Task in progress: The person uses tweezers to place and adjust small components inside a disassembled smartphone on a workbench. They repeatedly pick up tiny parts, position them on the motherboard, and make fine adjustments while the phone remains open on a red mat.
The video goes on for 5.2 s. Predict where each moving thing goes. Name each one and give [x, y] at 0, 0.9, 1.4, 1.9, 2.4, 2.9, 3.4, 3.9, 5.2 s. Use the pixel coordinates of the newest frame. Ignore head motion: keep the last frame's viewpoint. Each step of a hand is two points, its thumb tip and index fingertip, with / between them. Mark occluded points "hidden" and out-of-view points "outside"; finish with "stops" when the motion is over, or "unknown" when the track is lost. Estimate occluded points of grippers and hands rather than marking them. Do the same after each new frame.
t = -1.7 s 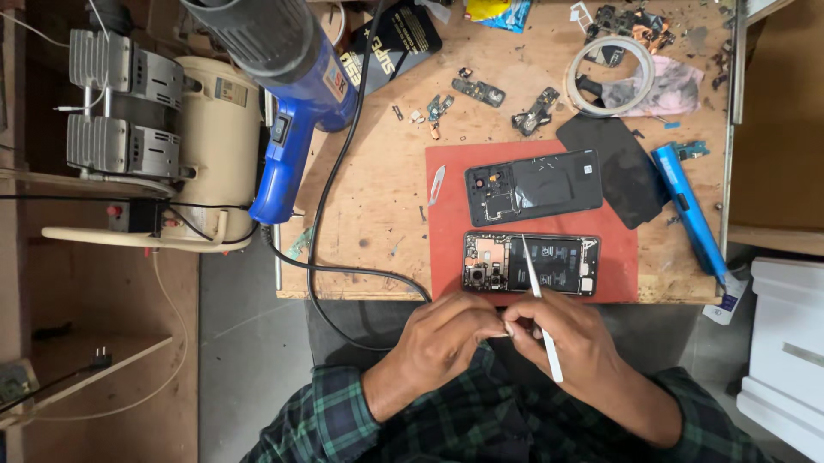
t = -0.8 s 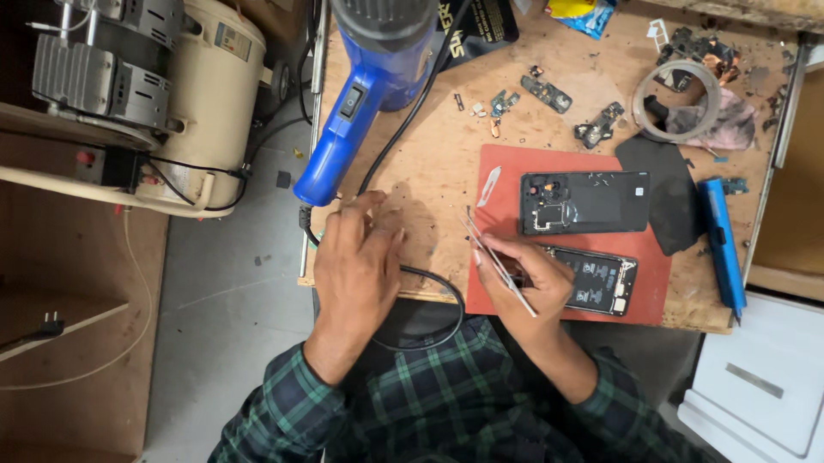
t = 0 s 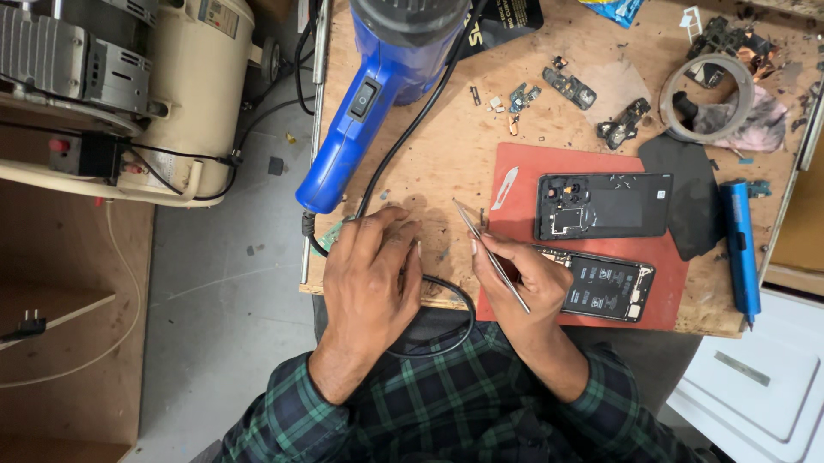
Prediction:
metal tweezers: [494, 260] [540, 263] [604, 343] [580, 338] [569, 329] [561, 325] [571, 343] [572, 340] [587, 338]
left hand: [414, 250]/[414, 227] [435, 246]/[432, 235] [515, 306]/[517, 279] [521, 301]/[526, 277] [519, 291]/[523, 272] [515, 288]/[516, 269] [529, 288]/[529, 276] [471, 237]/[464, 231] [482, 128]/[490, 99]
right hand: [477, 244]/[489, 235] [522, 249]/[524, 246] [591, 330]/[599, 324] [557, 318]/[576, 318] [548, 311]/[569, 309] [542, 312]/[560, 305] [546, 326]/[565, 321] [551, 326]/[572, 318] [562, 320]/[586, 314]

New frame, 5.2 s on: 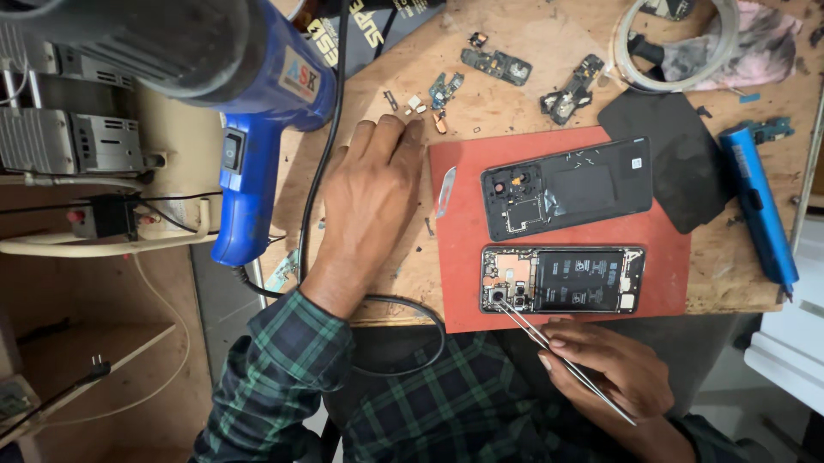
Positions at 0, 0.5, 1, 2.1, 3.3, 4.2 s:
metal tweezers: [566, 364] [574, 368] [569, 372] [618, 384] [614, 385] [618, 366]
tiny phone component: hidden [398, 142] [418, 199] [506, 320] [504, 320] [549, 299]
left hand: [412, 154]/[414, 121] [395, 153]/[397, 135] [404, 209]/[415, 194] [497, 299]/[505, 305] [502, 308]/[509, 309] [484, 319]/[481, 281]
right hand: [541, 343]/[563, 338] [546, 346]/[568, 344] [544, 356]/[566, 347] [587, 392]/[601, 366] [577, 386]/[599, 366] [590, 357]/[605, 340]

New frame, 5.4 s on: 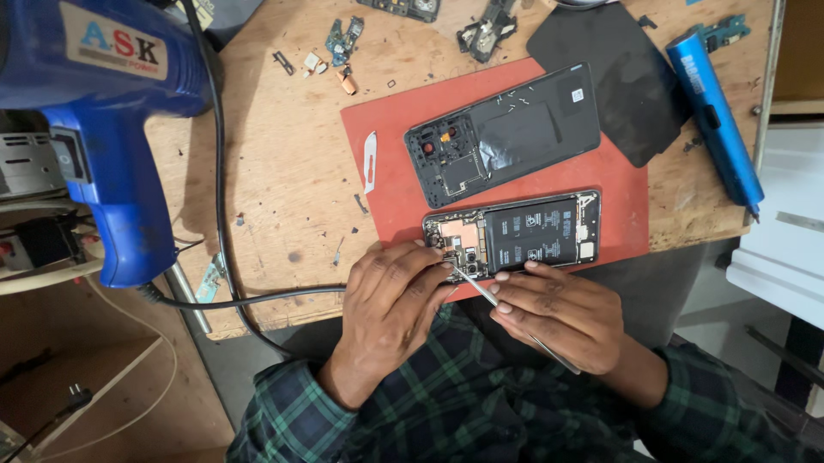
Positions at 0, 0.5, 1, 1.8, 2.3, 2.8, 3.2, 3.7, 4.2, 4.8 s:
right hand: [491, 314]/[508, 308] [485, 308]/[500, 300] [487, 311]/[500, 299] [494, 306]/[504, 291] [491, 311]/[502, 296] [491, 314]/[501, 300] [490, 315]/[498, 299] [487, 315]/[498, 302] [490, 321]/[501, 306] [499, 331]/[491, 313]

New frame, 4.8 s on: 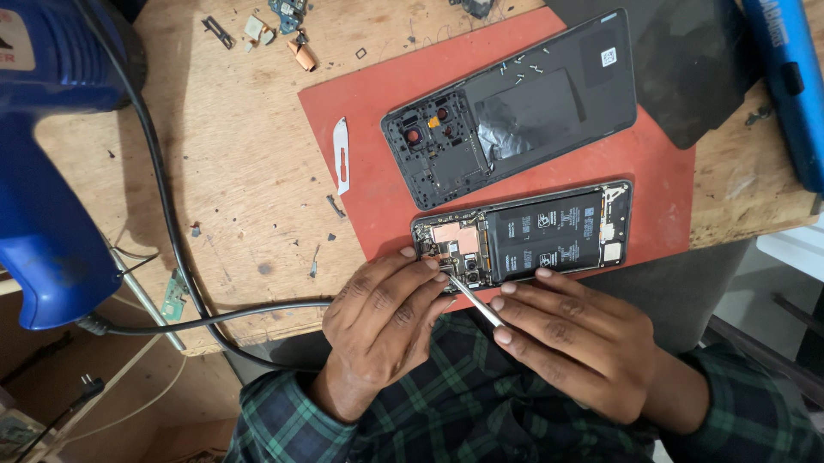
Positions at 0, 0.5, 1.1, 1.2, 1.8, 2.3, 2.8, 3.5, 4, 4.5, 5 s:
metal tweezers: [518, 341] [539, 353] [537, 362] [538, 362] [542, 362] [545, 367] [546, 370] [547, 372] [549, 380] [550, 384] [557, 391]
left hand: [451, 297]/[443, 276] [452, 310]/[443, 287] [453, 315]/[445, 295] [453, 315]/[445, 295] [453, 316]/[445, 296] [454, 319]/[446, 299] [454, 323]/[445, 303] [455, 324]/[446, 304] [454, 326]/[445, 307] [455, 327]/[446, 307] [456, 333]/[447, 313]
right hand: [509, 350]/[500, 329] [504, 342]/[524, 328] [504, 351]/[524, 336] [503, 349]/[521, 335] [506, 352]/[523, 337] [509, 355]/[527, 340] [511, 356]/[528, 343] [511, 360]/[530, 348] [511, 364]/[529, 352] [510, 368]/[530, 353] [518, 373]/[527, 355]

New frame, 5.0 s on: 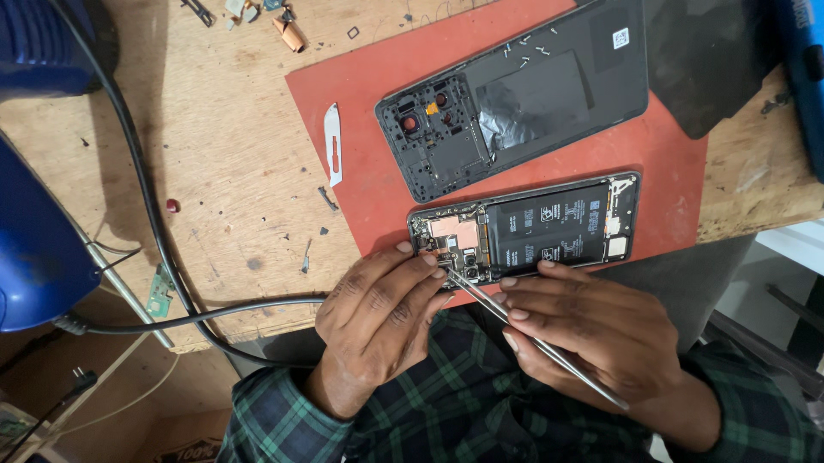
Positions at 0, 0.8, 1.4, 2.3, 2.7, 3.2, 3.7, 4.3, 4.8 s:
metal tweezers: [538, 340] [547, 346] [544, 344] [551, 352] [572, 347] [550, 351] [548, 356] [554, 361] [564, 360]
left hand: [447, 292]/[439, 272] [448, 298]/[442, 278] [449, 296]/[441, 278] [451, 302]/[443, 284] [450, 303]/[445, 284] [454, 302]/[445, 285] stops
right hand: [504, 327]/[512, 308] [508, 332]/[519, 314] [506, 332]/[514, 311] [509, 337]/[517, 316] [528, 333]/[547, 312] [494, 311]/[522, 308] [496, 320]/[519, 312] [496, 323]/[521, 314] [494, 315]/[525, 310]

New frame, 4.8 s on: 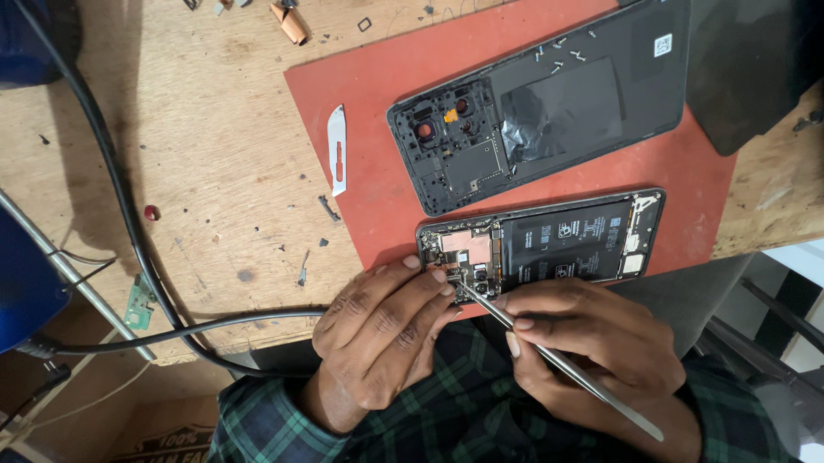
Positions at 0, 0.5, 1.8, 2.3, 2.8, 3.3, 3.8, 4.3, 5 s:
metal tweezers: [561, 361] [581, 352] [772, 247] outside [822, 184] outside outside [816, 211] outside
blue electric screwdriver: outside outside outside [793, 82] [787, 82] [823, 91] outside stops
left hand: [455, 303]/[449, 286] [452, 301]/[446, 284] [417, 284]/[409, 268] [403, 274]/[360, 204] [334, 238]/[344, 223] [344, 253]/[352, 238] [418, 293]/[382, 240] [460, 289]/[432, 232] [468, 297]/[452, 222]
right hand: [493, 314]/[526, 312] [520, 325]/[543, 314] [716, 217]/[765, 195] outside [762, 160]/[823, 134] outside [819, 174]/outside [781, 175]/outside [773, 121]/[814, 95]

